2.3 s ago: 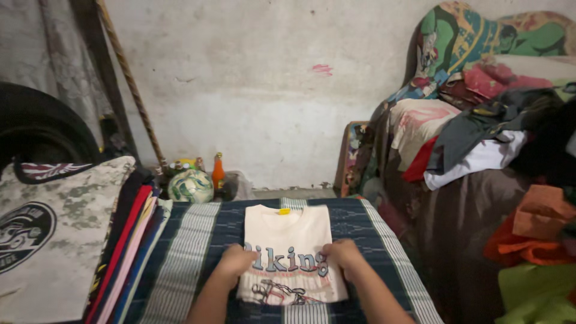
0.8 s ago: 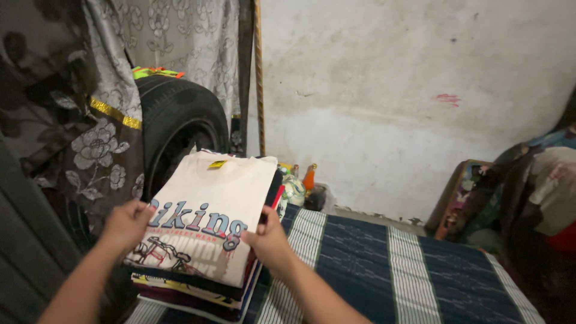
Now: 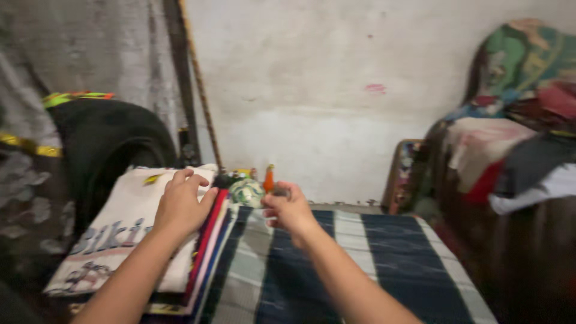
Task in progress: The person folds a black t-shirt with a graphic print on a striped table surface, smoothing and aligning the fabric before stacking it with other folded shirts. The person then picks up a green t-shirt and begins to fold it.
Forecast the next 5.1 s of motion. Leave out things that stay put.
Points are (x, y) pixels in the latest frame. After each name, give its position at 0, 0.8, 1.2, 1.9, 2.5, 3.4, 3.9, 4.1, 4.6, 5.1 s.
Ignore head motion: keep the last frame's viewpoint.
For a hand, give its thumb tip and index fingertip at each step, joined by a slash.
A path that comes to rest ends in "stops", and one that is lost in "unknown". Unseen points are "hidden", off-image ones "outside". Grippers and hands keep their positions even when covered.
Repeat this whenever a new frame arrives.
cream Biking t-shirt: (135, 229) hidden hidden hidden hidden hidden hidden hidden hidden (220, 170)
black t-shirt with samurai skull print: hidden outside outside outside outside outside outside outside (444, 164) (410, 177)
left hand: (213, 191)/(205, 185) (527, 174)/(507, 172) outside outside outside outside (561, 63)/(565, 72) (568, 52)/outside (472, 95)/(476, 110) (386, 132)/(386, 118)
right hand: (266, 198)/(274, 186) outside outside outside outside outside outside outside (543, 175)/(570, 135) (467, 111)/(466, 101)

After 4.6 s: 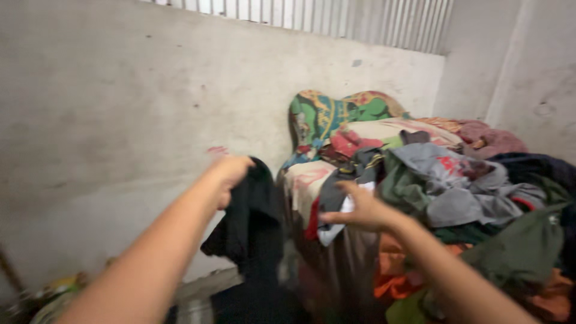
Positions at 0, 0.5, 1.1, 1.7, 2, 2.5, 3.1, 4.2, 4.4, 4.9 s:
black t-shirt with samurai skull print: (252, 229) (216, 257) (209, 286) (191, 264) (179, 289) (171, 265) (179, 299) outside outside (174, 297)
left hand: (256, 164)/(264, 175) (171, 221)/(176, 202) (193, 183)/(207, 195) (104, 185)/(110, 174) (84, 243)/(72, 199) outside outside outside outside (46, 308)/(54, 301)
right hand: (323, 219)/(335, 181) (252, 181)/(250, 171) (182, 236)/(198, 183) (276, 188)/(273, 185) (259, 223)/(269, 193) (313, 153)/(308, 156) (323, 175)/(325, 163) outside outside (305, 255)/(304, 246)

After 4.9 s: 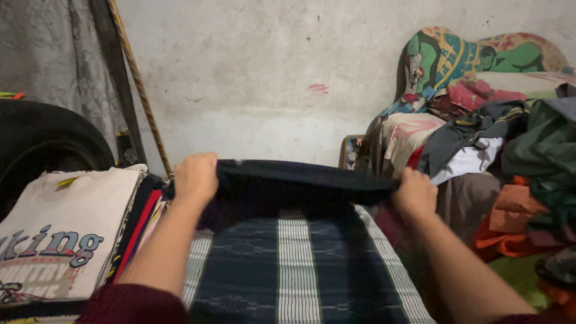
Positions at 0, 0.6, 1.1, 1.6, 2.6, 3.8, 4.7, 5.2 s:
black t-shirt with samurai skull print: (288, 189) (294, 263) (289, 260) (286, 253) (278, 261) (280, 259) (272, 241) (275, 239)
left hand: (209, 170)/(213, 168) (229, 231)/(212, 230) (223, 227)/(209, 223) (206, 211)/(203, 202) (183, 250)/(168, 237) (272, 323)/(268, 311) (145, 291)/(156, 278) (171, 228)/(163, 242)
right hand: (402, 186)/(402, 178) (368, 258)/(363, 253) (346, 224)/(344, 212) (363, 219)/(358, 214) (316, 249)/(328, 231) (294, 319)/(289, 306) (406, 246)/(399, 241) (388, 232)/(386, 239)

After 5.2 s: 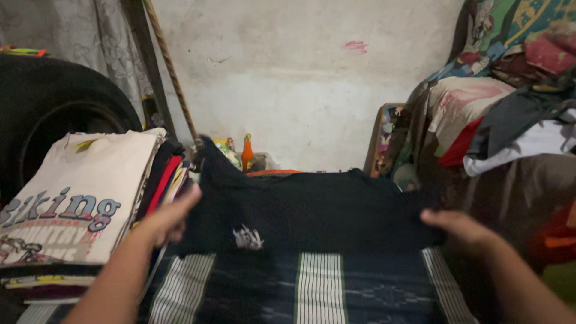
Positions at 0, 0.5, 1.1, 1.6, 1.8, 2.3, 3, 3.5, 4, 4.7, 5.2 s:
black t-shirt with samurai skull print: (301, 214) (301, 205) (321, 165) (340, 189) (344, 137) (325, 223) (325, 237) (321, 238) stops
left hand: (195, 195)/(188, 208) (185, 186)/(183, 184) (153, 118)/(158, 122) (193, 88)/(192, 91) (180, 14)/(180, 18) (208, 201)/(194, 207) (195, 261)/(180, 258) (302, 251)/(302, 242) (297, 254)/(300, 244) stops
right hand: (429, 217)/(425, 224) (425, 196)/(419, 200) (507, 137)/(500, 144) (524, 133)/(510, 121) (558, 85)/(546, 70) (472, 234)/(477, 228) (466, 289)/(467, 262) (345, 262)/(348, 257) (348, 258)/(351, 260) (348, 258)/(348, 256) (365, 245)/(364, 256)

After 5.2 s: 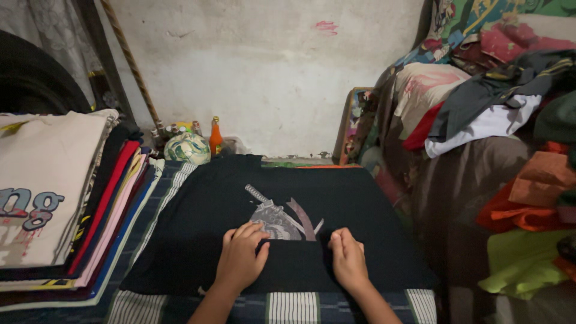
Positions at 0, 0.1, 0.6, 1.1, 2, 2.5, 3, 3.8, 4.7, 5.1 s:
black t-shirt with samurai skull print: (288, 229) (288, 231) (285, 227) (284, 223) (282, 214) (288, 222) (285, 225) stops
left hand: (266, 246)/(268, 236) (266, 247)/(269, 237) (247, 196)/(242, 198) (203, 174)/(190, 176) (258, 190)/(246, 172) (265, 194)/(253, 174) (197, 198)/(201, 193) (159, 243)/(147, 259) (155, 247)/(148, 253) (137, 262)/(137, 262)
right hand: (334, 232)/(333, 243) (335, 234)/(334, 248) (373, 197)/(379, 184) (356, 182)/(351, 168) (303, 204)/(303, 186) (333, 184)/(347, 169) (371, 237)/(376, 218) (430, 241)/(427, 243) (422, 240)/(424, 245) (281, 258)/(278, 251)

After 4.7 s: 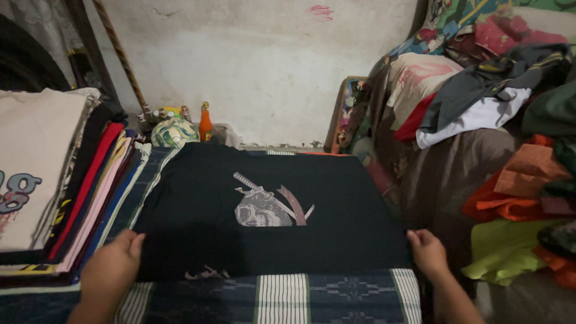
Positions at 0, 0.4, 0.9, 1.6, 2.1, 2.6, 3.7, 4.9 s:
left hand: (142, 236)/(135, 242) (123, 252)/(123, 252) (142, 258)/(127, 267) (208, 228)/(182, 207) (159, 208)/(195, 224) (185, 233)/(181, 225) (174, 179)/(163, 180) (211, 176)/(180, 163)
right hand: (410, 232)/(411, 237) (271, 248)/(267, 242) (225, 269)/(211, 247) (244, 208)/(251, 197) (235, 247)/(222, 242) (224, 250)/(240, 253) (221, 255)/(235, 222) (333, 191)/(334, 172)

